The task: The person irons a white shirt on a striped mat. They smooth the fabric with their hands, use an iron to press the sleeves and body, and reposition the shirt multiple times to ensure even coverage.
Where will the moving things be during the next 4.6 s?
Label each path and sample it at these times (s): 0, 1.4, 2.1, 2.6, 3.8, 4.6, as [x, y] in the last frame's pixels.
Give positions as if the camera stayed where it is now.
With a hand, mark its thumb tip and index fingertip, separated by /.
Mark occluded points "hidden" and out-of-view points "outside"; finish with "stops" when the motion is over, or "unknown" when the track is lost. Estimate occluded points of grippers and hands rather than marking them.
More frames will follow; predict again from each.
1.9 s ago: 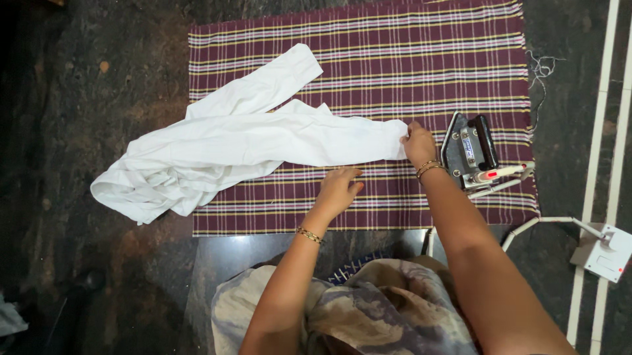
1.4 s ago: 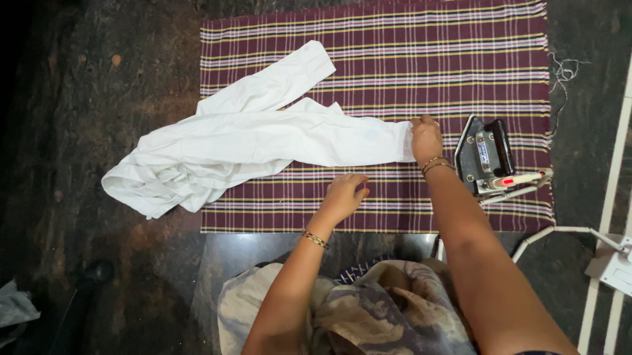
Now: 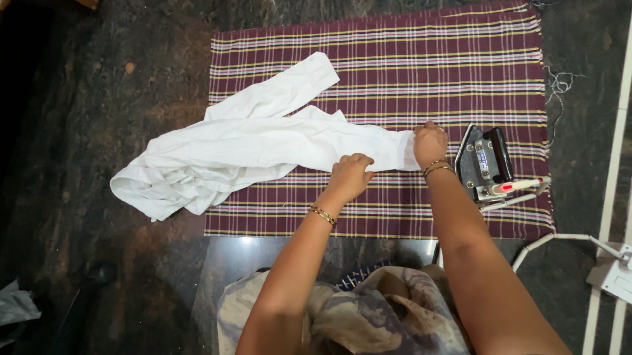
white long-sleeved shirt: [249, 145] [215, 148] [197, 148] [205, 147] [232, 156] [98, 123]
left hand: [372, 175]/[372, 164] [265, 136]/[255, 129] [204, 170]/[217, 159] [185, 167]/[191, 165] [226, 171]/[225, 174] outside
right hand: [417, 138]/[418, 133] [414, 32]/[414, 7] outside outside [403, 82]/[405, 62] [337, 97]/[334, 74]

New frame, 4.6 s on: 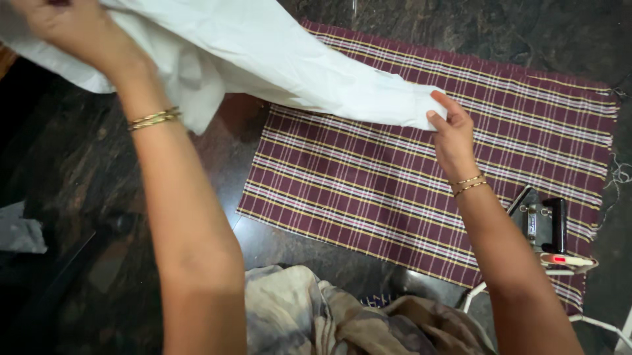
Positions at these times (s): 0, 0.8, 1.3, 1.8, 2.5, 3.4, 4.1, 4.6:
white long-sleeved shirt: [227, 49] [292, 97] [293, 112] [300, 116] [303, 101] [302, 103] [302, 96] [310, 104]
left hand: outside [275, 125]/[268, 129] [287, 152]/[279, 149] [315, 154]/[309, 143] [338, 147]/[342, 99] [347, 135]/[348, 119] [346, 130]/[349, 112] [345, 124]/[341, 97]
right hand: [432, 113]/[436, 93] [514, 140]/[514, 122] [488, 167]/[489, 162] [444, 154]/[445, 146] [392, 144]/[407, 126] [332, 72]/[331, 59] [351, 123]/[352, 108] [377, 135]/[389, 117]

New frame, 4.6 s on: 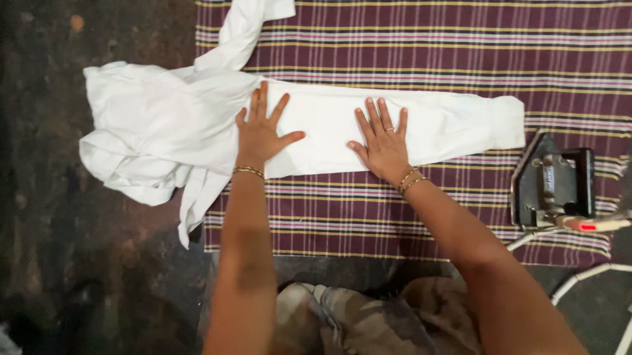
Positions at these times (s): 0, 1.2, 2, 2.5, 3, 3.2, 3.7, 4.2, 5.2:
white long-sleeved shirt: [247, 123] [260, 119] stops
steel iron with black handle: [553, 185] [533, 198] [505, 187] [508, 157] [502, 165] [506, 171] [487, 162] [459, 132] [442, 126]
left hand: [303, 138]/[285, 98] [392, 197]/[387, 170] [394, 196]/[379, 168] [395, 195]/[368, 168] [396, 196]/[375, 169] [395, 196]/[374, 169] [397, 195]/[373, 167] [396, 192]/[373, 166] [351, 181]/[334, 153]
right hand: [350, 144]/[359, 111] [534, 168]/[559, 148] [526, 181]/[540, 173] [527, 143]/[540, 136] [525, 153]/[541, 150] [530, 161]/[548, 159] [500, 157]/[505, 142] [466, 142]/[460, 124] [449, 113]/[458, 100]

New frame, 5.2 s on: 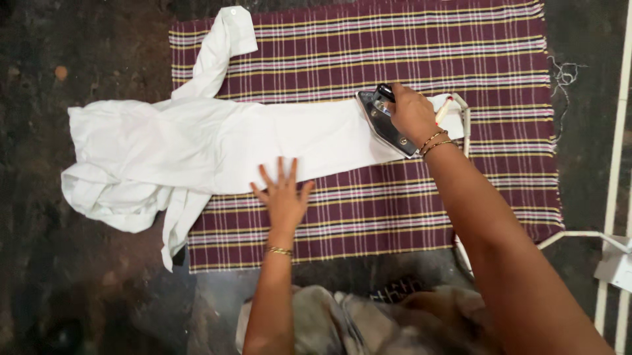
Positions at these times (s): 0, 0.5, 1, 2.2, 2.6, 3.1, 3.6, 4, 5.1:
steel iron with black handle: [390, 120] [377, 115] [378, 122] [384, 140] [372, 162] [330, 116] [365, 110] [387, 137] [322, 101]
left hand: [312, 183]/[292, 160] [255, 169]/[234, 153] [247, 171]/[227, 156] [253, 195]/[232, 173] [253, 193]/[223, 181] [254, 192]/[221, 177] [273, 186]/[257, 171] [253, 129]/[235, 104] [248, 103]/[223, 74]
right hand: [387, 104]/[393, 92] [377, 100]/[387, 91] [378, 108]/[391, 95] [384, 119]/[398, 108] [363, 150]/[375, 138] [322, 95]/[335, 84] [364, 94]/[370, 79] [379, 128]/[387, 115] [312, 86]/[322, 76]

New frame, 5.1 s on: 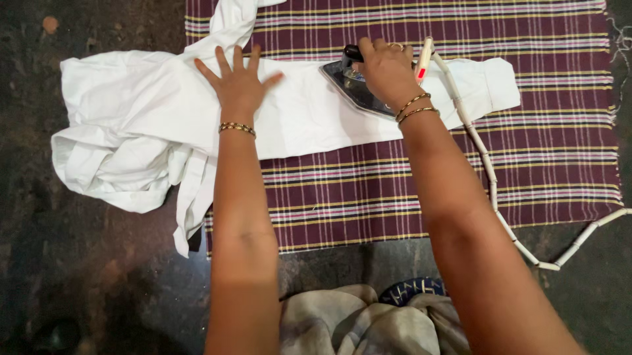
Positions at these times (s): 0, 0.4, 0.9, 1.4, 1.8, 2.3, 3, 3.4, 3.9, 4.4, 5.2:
white long-sleeved shirt: [232, 110] [232, 116] [234, 108] [244, 118] stops
steel iron with black handle: [365, 84] [361, 85] [308, 70] [298, 66] [355, 75] [393, 96] [387, 128] [345, 141] [413, 133] [459, 129] [318, 152]
left hand: [282, 83]/[256, 50] [258, 60]/[253, 66] [252, 54]/[251, 59] [249, 67]/[248, 45] [294, 178]/[280, 163] [294, 182]/[270, 164] [283, 176]/[265, 162] [271, 176]/[255, 164] [277, 174]/[254, 164] [277, 177]/[254, 166] [254, 182]/[248, 167]
right hand: [356, 67]/[368, 56] [352, 71]/[359, 56] [295, 54]/[300, 32] [298, 46]/[299, 31] [350, 57]/[358, 40] [393, 75]/[403, 61] [373, 122]/[379, 106] [331, 139]/[332, 119] [408, 126]/[411, 110] [459, 122]/[464, 108] [311, 147]/[308, 134]

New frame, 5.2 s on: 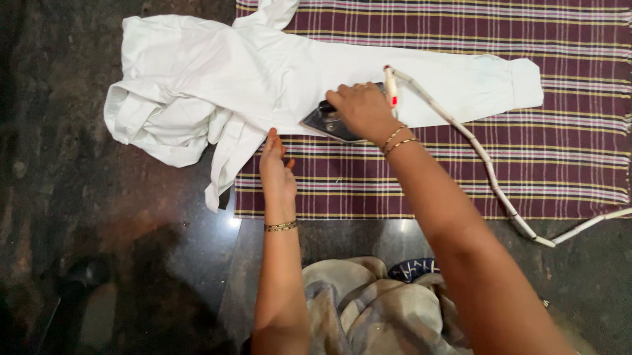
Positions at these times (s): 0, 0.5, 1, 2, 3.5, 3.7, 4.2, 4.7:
steel iron with black handle: [342, 118] [321, 125] [353, 112] [351, 87] [374, 112] [370, 92] [429, 81] [466, 100]
left hand: [278, 142]/[273, 130] [270, 144]/[255, 133] [317, 163]/[306, 137] [321, 166]/[309, 137] [325, 170]/[303, 134] [319, 169]/[308, 135] [319, 167]/[307, 136] [343, 173]/[327, 139]
right hand: [336, 113]/[335, 99] [314, 122]/[312, 110] [349, 105]/[351, 92] [346, 71]/[359, 58] [372, 86]/[394, 78] [371, 66]/[389, 55] [447, 50]/[456, 43] [475, 78]/[491, 67]

